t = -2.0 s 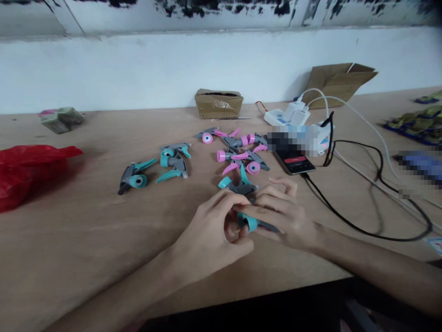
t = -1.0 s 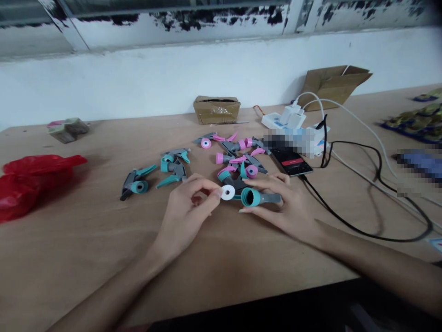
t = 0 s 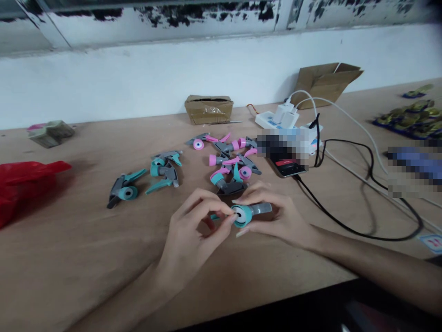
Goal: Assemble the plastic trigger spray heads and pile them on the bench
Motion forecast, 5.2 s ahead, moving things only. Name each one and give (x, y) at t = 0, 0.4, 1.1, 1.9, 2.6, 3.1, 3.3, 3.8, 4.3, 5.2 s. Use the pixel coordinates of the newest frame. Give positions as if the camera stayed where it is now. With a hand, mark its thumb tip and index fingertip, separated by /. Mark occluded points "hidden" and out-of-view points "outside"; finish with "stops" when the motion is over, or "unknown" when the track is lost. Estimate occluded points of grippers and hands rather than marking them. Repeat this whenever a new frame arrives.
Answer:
teal and grey trigger spray head: (249, 213) (250, 215) (250, 226) (251, 209) (148, 162) (132, 181) stops
teal and grey trigger spray head: (229, 183) (229, 183) (229, 183) (229, 183) (229, 183) (229, 183) (230, 184) (243, 217) (233, 219) (236, 220)
left hand: (229, 216)/(231, 216) (232, 221)/(238, 218) (240, 228)/(239, 230) (234, 224)/(240, 218) (154, 181)/(147, 163) (189, 180)/(192, 165) (211, 179)/(227, 172) (232, 226)/(235, 214) (224, 228)/(225, 221) (230, 235)/(232, 232)
right hand: (241, 234)/(237, 207) (241, 236)/(235, 209) (241, 230)/(241, 218) (242, 218)/(244, 204) (235, 233)/(241, 195) (236, 213)/(241, 188) (236, 211)/(242, 186) (239, 227)/(236, 213) (237, 234)/(226, 222) (235, 237)/(261, 233)

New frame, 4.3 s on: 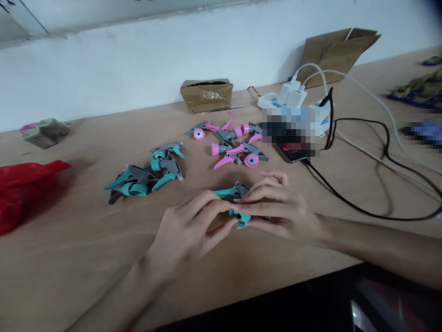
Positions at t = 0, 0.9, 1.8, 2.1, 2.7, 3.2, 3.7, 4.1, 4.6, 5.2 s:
teal and grey trigger spray head: (241, 210) (243, 210) (252, 197) (251, 200) (253, 198) (250, 199) (256, 212) (261, 211) (259, 216) (256, 217)
white round washer: hidden hidden (246, 195) (245, 200) (247, 199) (246, 200) (245, 201) (244, 202) (243, 203) (242, 205)
left hand: (231, 220)/(232, 212) (238, 226)/(239, 223) (229, 209)/(233, 203) (236, 219)/(246, 204) (239, 218)/(249, 200) (233, 211)/(242, 197) (240, 217)/(247, 197) (246, 219)/(252, 194) (248, 220)/(247, 199) (247, 221)/(247, 205)
right hand: (245, 225)/(233, 214) (244, 227)/(270, 222) (252, 211)/(257, 191) (252, 212)/(249, 196) (251, 205)/(242, 188) (248, 217)/(235, 187) (255, 211)/(235, 200) (257, 188)/(250, 208) (253, 197)/(248, 213) (251, 204)/(242, 215)

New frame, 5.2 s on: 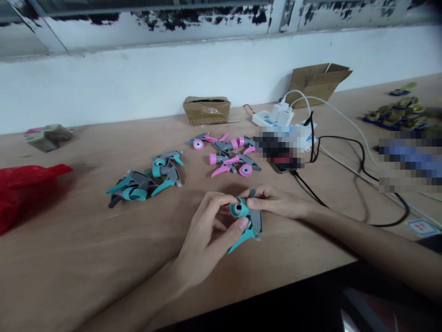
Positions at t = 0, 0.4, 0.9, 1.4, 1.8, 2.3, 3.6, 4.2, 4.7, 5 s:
teal and grey trigger spray head: (249, 217) (248, 215) (258, 231) (253, 223) (250, 220) (250, 221) (248, 212) (248, 210) (247, 213) (248, 214)
white round washer: (238, 208) (237, 207) hidden hidden hidden hidden (221, 192) (240, 210) (239, 214) hidden
left hand: (242, 223)/(242, 208) (234, 216)/(238, 207) (237, 231)/(234, 219) (232, 226)/(236, 210) (231, 221)/(235, 211) (230, 223)/(236, 212) (215, 200)/(218, 204) (232, 212)/(226, 222) (231, 218)/(234, 217) (233, 220)/(238, 217)
right hand: (246, 207)/(237, 218) (245, 208)/(233, 211) (241, 220)/(241, 226) (236, 209)/(245, 217) (237, 206)/(243, 214) (236, 206)/(244, 213) (238, 213)/(243, 203) (245, 220)/(241, 206) (246, 224)/(240, 210) (245, 224)/(239, 210)

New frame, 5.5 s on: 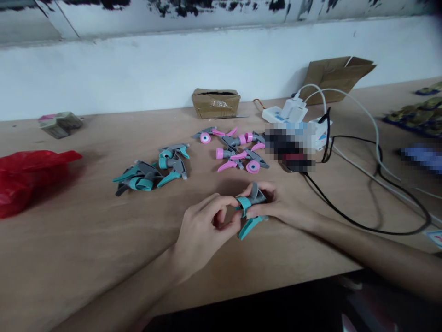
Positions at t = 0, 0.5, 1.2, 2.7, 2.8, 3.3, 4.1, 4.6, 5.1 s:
teal and grey trigger spray head: (251, 207) (250, 210) (249, 206) (252, 209) (252, 211) (252, 209) (213, 185) (176, 194) (176, 194)
pink and grey trigger spray head: (209, 135) (209, 135) (209, 135) (209, 135) (209, 135) (209, 135) (209, 135) (209, 135) (223, 153)
white round washer: (205, 137) (205, 137) (205, 137) (205, 137) (205, 137) (205, 137) (205, 137) (205, 137) (221, 155)
left hand: (234, 212)/(238, 212) (235, 214)/(238, 213) (243, 229)/(246, 215) (236, 209)/(243, 206) (237, 212)/(243, 210) (235, 208)/(239, 209) (195, 173)/(196, 176) (190, 150)/(189, 146) unknown
right hand: (246, 216)/(243, 205) (246, 217)/(242, 207) (254, 214)/(243, 200) (248, 217)/(242, 204) (247, 219)/(242, 206) (242, 215)/(242, 203) (252, 194)/(246, 184) (244, 192)/(247, 192) (243, 198)/(247, 196)

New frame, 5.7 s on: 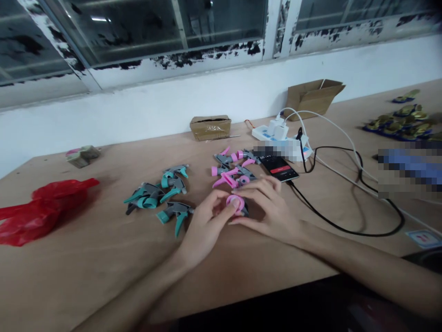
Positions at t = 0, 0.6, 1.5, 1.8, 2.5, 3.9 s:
pink and grey trigger spray head: (236, 205) (235, 214) (231, 217) (232, 217) (238, 209) (238, 226)
white round washer: (235, 203) (233, 218) hidden hidden (233, 209) hidden
left hand: (236, 202)/(236, 206) (235, 217)/(237, 220) (233, 222)/(233, 216) (234, 221)/(233, 215) (228, 215)/(228, 209) (237, 236)/(232, 222)
right hand: (235, 222)/(235, 194) (232, 225)/(228, 211) (232, 226)/(224, 213) (232, 225)/(224, 213) (237, 217)/(234, 205) (235, 244)/(229, 226)

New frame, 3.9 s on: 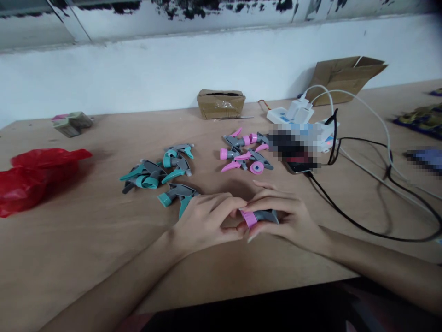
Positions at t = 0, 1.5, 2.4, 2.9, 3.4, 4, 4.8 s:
pink and grey trigger spray head: (257, 217) (259, 194) (255, 203) stops
white round washer: hidden (231, 186) (249, 206) (248, 205) (246, 205) hidden hidden
left hand: (250, 226)/(244, 211) (224, 194)/(227, 199) (244, 204)/(236, 207) (243, 213)/(245, 207) (239, 210)/(246, 206) (244, 210)/(248, 207) (243, 210)/(246, 211)
right hand: (250, 236)/(244, 216) (256, 205)/(251, 186) (256, 213)/(242, 195) (254, 216)/(242, 195) (253, 214)/(242, 196) stops

